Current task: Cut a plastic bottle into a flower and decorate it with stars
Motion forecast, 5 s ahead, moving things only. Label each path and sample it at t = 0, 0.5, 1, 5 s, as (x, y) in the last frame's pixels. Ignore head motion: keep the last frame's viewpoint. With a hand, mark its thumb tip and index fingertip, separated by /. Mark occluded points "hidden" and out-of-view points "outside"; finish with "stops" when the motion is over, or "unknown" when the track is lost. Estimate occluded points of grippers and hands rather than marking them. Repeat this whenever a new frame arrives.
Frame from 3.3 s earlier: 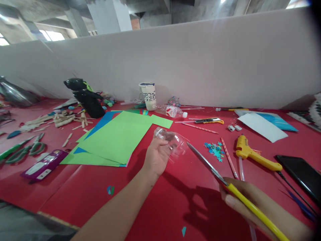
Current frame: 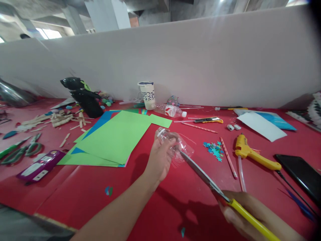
clear cut plastic bottle top: (175, 145) (177, 147) (177, 147) (183, 150)
left hand: (175, 139)/(170, 134) (178, 141)/(171, 134) (178, 141)/(171, 135) (187, 155)/(185, 143)

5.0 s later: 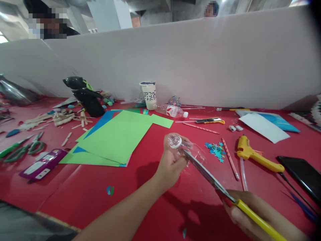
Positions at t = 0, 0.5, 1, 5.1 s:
clear cut plastic bottle top: (185, 150) (186, 150) (185, 149) (176, 144)
left hand: (189, 155)/(187, 143) (190, 154)/(188, 143) (190, 154)/(183, 141) (176, 140)/(171, 135)

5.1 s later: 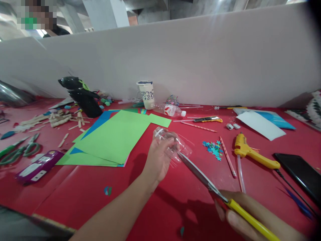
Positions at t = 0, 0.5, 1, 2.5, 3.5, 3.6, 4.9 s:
clear cut plastic bottle top: (173, 143) (173, 144) (173, 144) (177, 146) (178, 146) (180, 148) (182, 149)
left hand: (173, 139)/(168, 134) (174, 139)/(168, 134) (174, 138)/(169, 133) (180, 143)/(171, 134) (181, 145)/(172, 135) (183, 146)/(172, 136) (184, 148)/(178, 139)

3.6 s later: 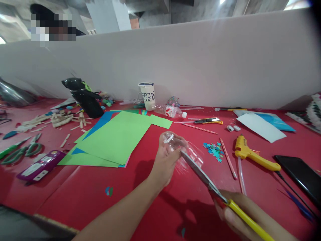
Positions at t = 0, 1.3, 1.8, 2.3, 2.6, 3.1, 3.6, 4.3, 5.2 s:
large yellow-handled scissors: (225, 200) (227, 199) (226, 198) (227, 197) (227, 197) (228, 197) (229, 185) (230, 169) (220, 137)
left hand: (184, 147)/(174, 137) (185, 149)/(179, 140) (189, 151)/(181, 141) (188, 153)/(183, 143) (186, 154)/(185, 143) (185, 155)/(182, 142) (187, 153)/(181, 143) (177, 145)/(173, 134) (189, 147)/(182, 135)
right hand: (221, 210)/(222, 221) (221, 209)/(225, 221) (222, 203)/(228, 221) (221, 204)/(223, 218) (219, 205)/(227, 222) (221, 205)/(229, 223) unknown

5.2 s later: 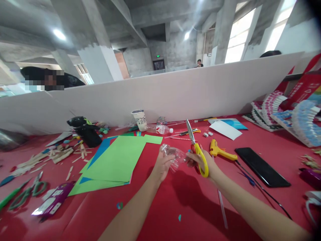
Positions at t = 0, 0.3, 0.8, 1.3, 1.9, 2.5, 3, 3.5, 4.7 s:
clear cut plastic bottle top: (174, 156) (171, 156) (167, 157) (168, 156) (164, 151) (166, 152) (166, 152) (165, 151) (163, 150)
large yellow-handled scissors: (195, 144) (193, 148) (189, 160) (195, 160) (198, 174) (189, 168) (192, 172) (190, 171) (189, 170)
left hand: (175, 156)/(170, 148) (174, 153)/(168, 148) (168, 154)/(164, 149) (169, 152)/(167, 150) (164, 148)/(162, 146) (166, 147)/(165, 146) (166, 147)/(164, 145) (166, 148)/(163, 145) (166, 147)/(161, 144)
right hand: (184, 153)/(183, 151) (181, 155)/(181, 159) (182, 167)/(191, 169) (191, 167)/(198, 173) (197, 182)/(203, 186) (183, 168)/(198, 181) (186, 173)/(198, 188) (184, 170)/(197, 186) (186, 169)/(196, 185)

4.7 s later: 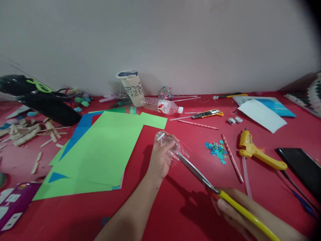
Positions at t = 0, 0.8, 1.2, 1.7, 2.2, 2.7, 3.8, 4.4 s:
clear cut plastic bottle top: (171, 146) (174, 147) (176, 148) (178, 149) (178, 151) (177, 151) (180, 151) (180, 151)
left hand: (175, 142)/(167, 136) (175, 142)/(168, 136) (178, 143)/(169, 137) (180, 146)/(172, 137) (182, 147)/(173, 138) (183, 147)/(174, 139) (187, 151)/(177, 140) (187, 151)/(176, 141)
right hand: (221, 203)/(228, 217) (215, 200)/(226, 215) (209, 198)/(225, 213) (209, 197)/(223, 212) (210, 195)/(224, 209) (212, 194)/(221, 211) (213, 194)/(224, 208) (211, 192)/(224, 208)

